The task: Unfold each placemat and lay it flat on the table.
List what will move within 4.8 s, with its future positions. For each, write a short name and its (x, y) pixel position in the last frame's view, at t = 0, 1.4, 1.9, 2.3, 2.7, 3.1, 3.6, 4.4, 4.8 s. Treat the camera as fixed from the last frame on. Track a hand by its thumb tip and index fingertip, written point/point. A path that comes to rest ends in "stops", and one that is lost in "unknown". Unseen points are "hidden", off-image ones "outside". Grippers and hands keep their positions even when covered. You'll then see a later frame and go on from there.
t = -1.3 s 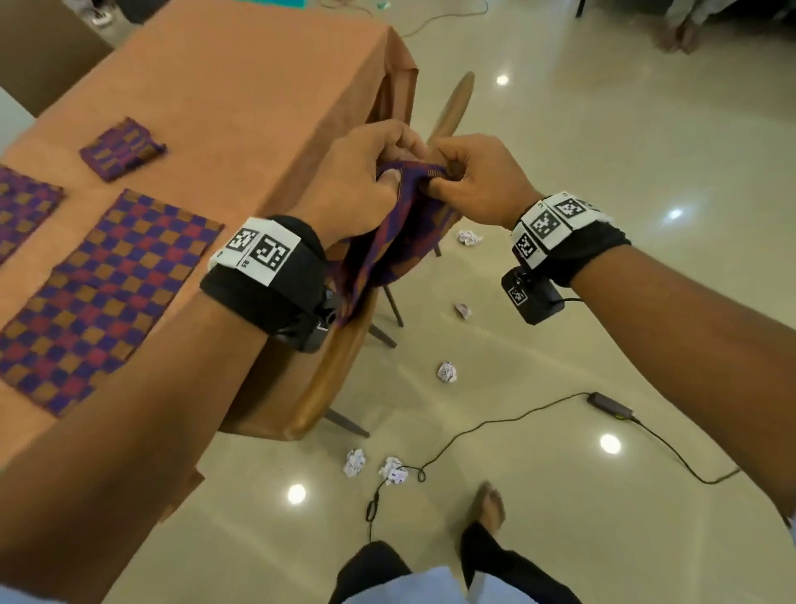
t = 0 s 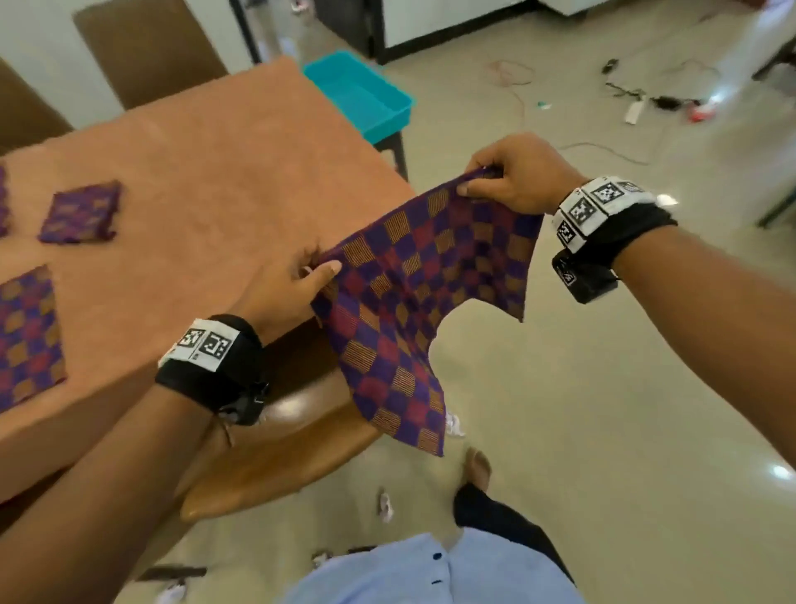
purple checkered placemat: (417, 293) (263, 232) (262, 237) (261, 237) (271, 222) (278, 211) (275, 208) (284, 200) (295, 211)
left hand: (340, 260)/(338, 260) (179, 271)/(148, 277) (172, 286)/(163, 283) (173, 290)/(157, 281) (174, 264)/(158, 256) (240, 235)/(217, 229) (376, 221)/(366, 216) (368, 189)/(353, 184) (235, 209)/(201, 213)
right hand: (461, 188)/(464, 189) (313, 168)/(324, 173) (314, 162)/(330, 165) (304, 157)/(313, 152) (323, 138)/(329, 135) (327, 145)/(329, 133) (339, 160)/(339, 158) (335, 139)/(335, 142) (241, 162)/(241, 165)

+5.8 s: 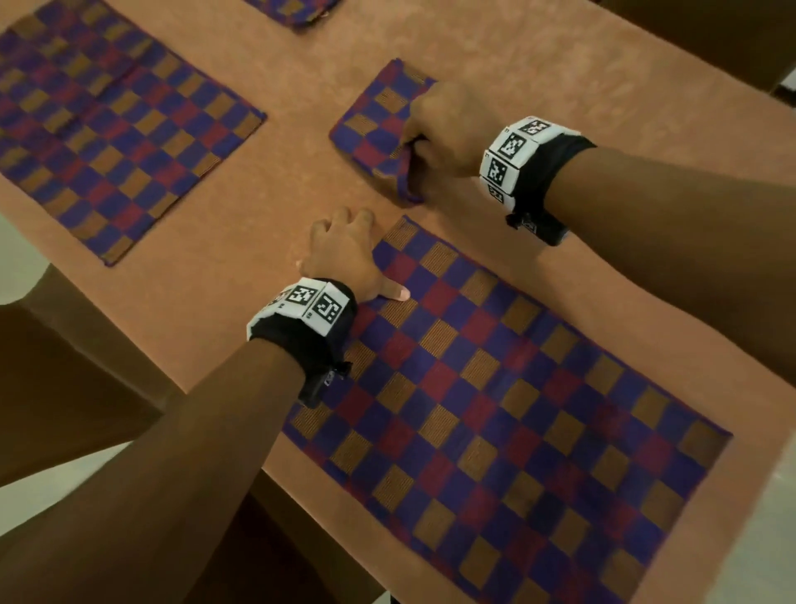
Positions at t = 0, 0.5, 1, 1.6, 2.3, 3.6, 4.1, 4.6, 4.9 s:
purple checkered placemat: (386, 127) (546, 197) outside outside outside (727, 156) (743, 138) (782, 142) outside
left hand: (410, 298)/(371, 229) (495, 300)/(464, 248) outside outside outside (622, 198)/(604, 200) outside/(767, 284) outside/(793, 306) outside
right hand: (416, 137)/(408, 142) (604, 243)/(575, 236) outside outside outside (781, 218)/(754, 196) outside outside outside

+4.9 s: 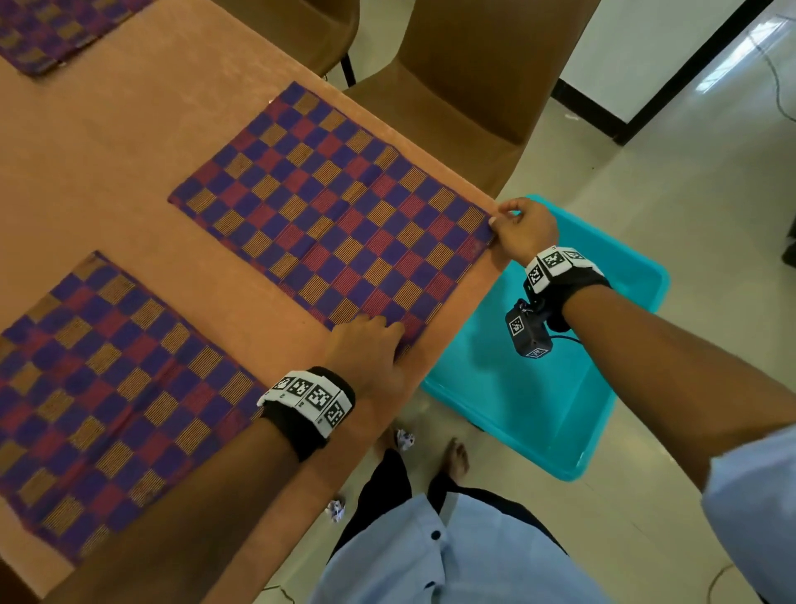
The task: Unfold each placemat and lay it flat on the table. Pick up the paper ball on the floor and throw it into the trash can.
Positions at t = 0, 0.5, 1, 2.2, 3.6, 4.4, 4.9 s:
purple checkered placemat: (336, 212) (330, 229) (343, 262) hidden hidden hidden hidden
crumpled paper ball: (404, 438) (404, 438) (404, 438) (401, 446) outside hidden hidden
left hand: (411, 358)/(391, 347) (389, 380)/(383, 376) (364, 501)/(358, 476) (346, 521)/(350, 521) outside outside outside
right hand: (496, 217)/(499, 209) (471, 266)/(484, 246) (400, 412)/(401, 388) (399, 463)/(394, 436) outside outside (215, 583)/(206, 573)

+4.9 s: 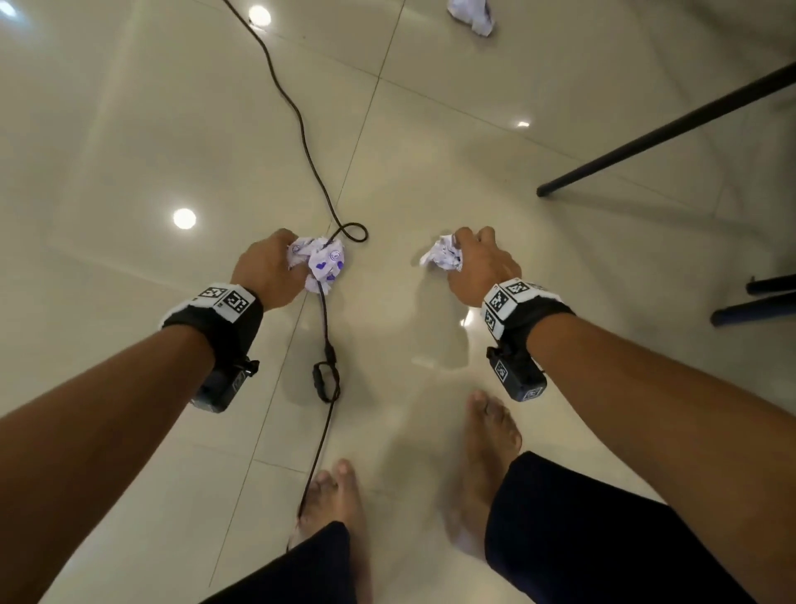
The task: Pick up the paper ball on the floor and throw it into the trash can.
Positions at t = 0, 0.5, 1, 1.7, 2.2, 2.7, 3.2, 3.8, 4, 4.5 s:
crumpled paper ball with purple marks: (317, 262) (120, 218) outside outside outside outside outside outside outside outside
crumpled paper ball: (443, 254) (395, 274) (272, 174) outside outside outside outside outside outside outside
crumpled paper ball: (471, 14) (471, 14) (471, 14) (471, 14) outside outside outside outside outside outside
left hand: (310, 262)/(297, 251) (101, 226)/(97, 240) outside outside outside outside outside outside outside outside
right hand: (454, 272)/(456, 246) (395, 297)/(408, 269) (254, 229)/(268, 158) outside (432, 1)/outside outside outside outside outside outside

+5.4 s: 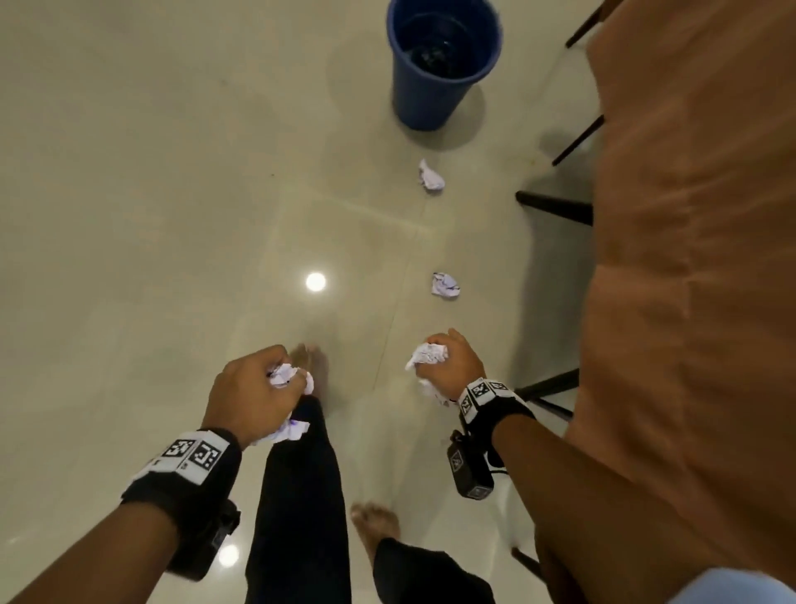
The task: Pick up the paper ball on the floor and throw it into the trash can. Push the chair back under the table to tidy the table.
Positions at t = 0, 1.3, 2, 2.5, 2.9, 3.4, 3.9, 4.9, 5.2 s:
crumpled paper ball with purple marks: (289, 417) (411, 210) (382, 147) (418, 33) (444, 40) (442, 53) (442, 53) hidden hidden
crumpled paper ball: (427, 357) (445, 258) (458, 117) (436, 55) (436, 55) (436, 55) (436, 55) hidden hidden
crumpled paper ball: (435, 389) (454, 244) (467, 71) hidden hidden hidden hidden hidden hidden
crumpled paper ball: (290, 377) (415, 211) (392, 157) (424, 46) hidden hidden hidden hidden hidden
crumpled paper ball: (445, 285) (461, 241) (480, 87) hidden hidden hidden hidden hidden hidden
crumpled paper ball: (430, 177) (430, 177) (394, 111) outside hidden hidden hidden hidden hidden
left hand: (300, 377)/(287, 389) (428, 196)/(440, 163) (404, 136)/(401, 127) (436, 7)/outside (446, 34)/(443, 28) (444, 20)/(452, 25) outside unknown
right hand: (415, 371)/(417, 353) (441, 239)/(447, 236) (457, 76)/(469, 69) (459, 26)/(468, 18) (489, 68)/(491, 56) (525, 10)/outside outside unknown

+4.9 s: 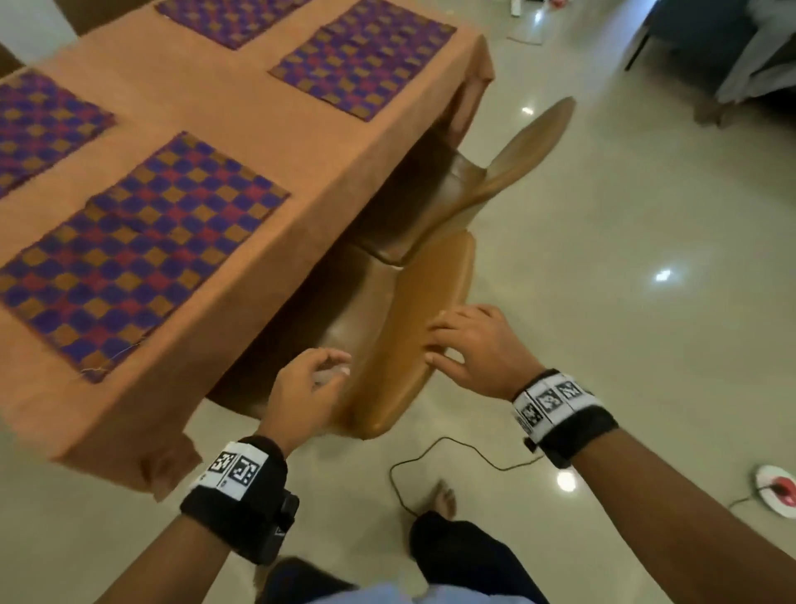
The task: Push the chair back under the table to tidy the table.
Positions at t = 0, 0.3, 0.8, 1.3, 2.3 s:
brown chair: (373, 336) (369, 328) (347, 317) stops
brown chair: (466, 181) (466, 181) (486, 154) (496, 125) (512, 68)
left hand: (347, 373)/(353, 360) (436, 339)/(439, 325) (522, 151)/(515, 141) (575, 101)/(556, 103) (491, 29)/(468, 38)
right hand: (429, 359)/(429, 352) (435, 324)/(430, 323) (538, 151)/(530, 149) (556, 97)/(550, 112) (470, 27)/(444, 30)

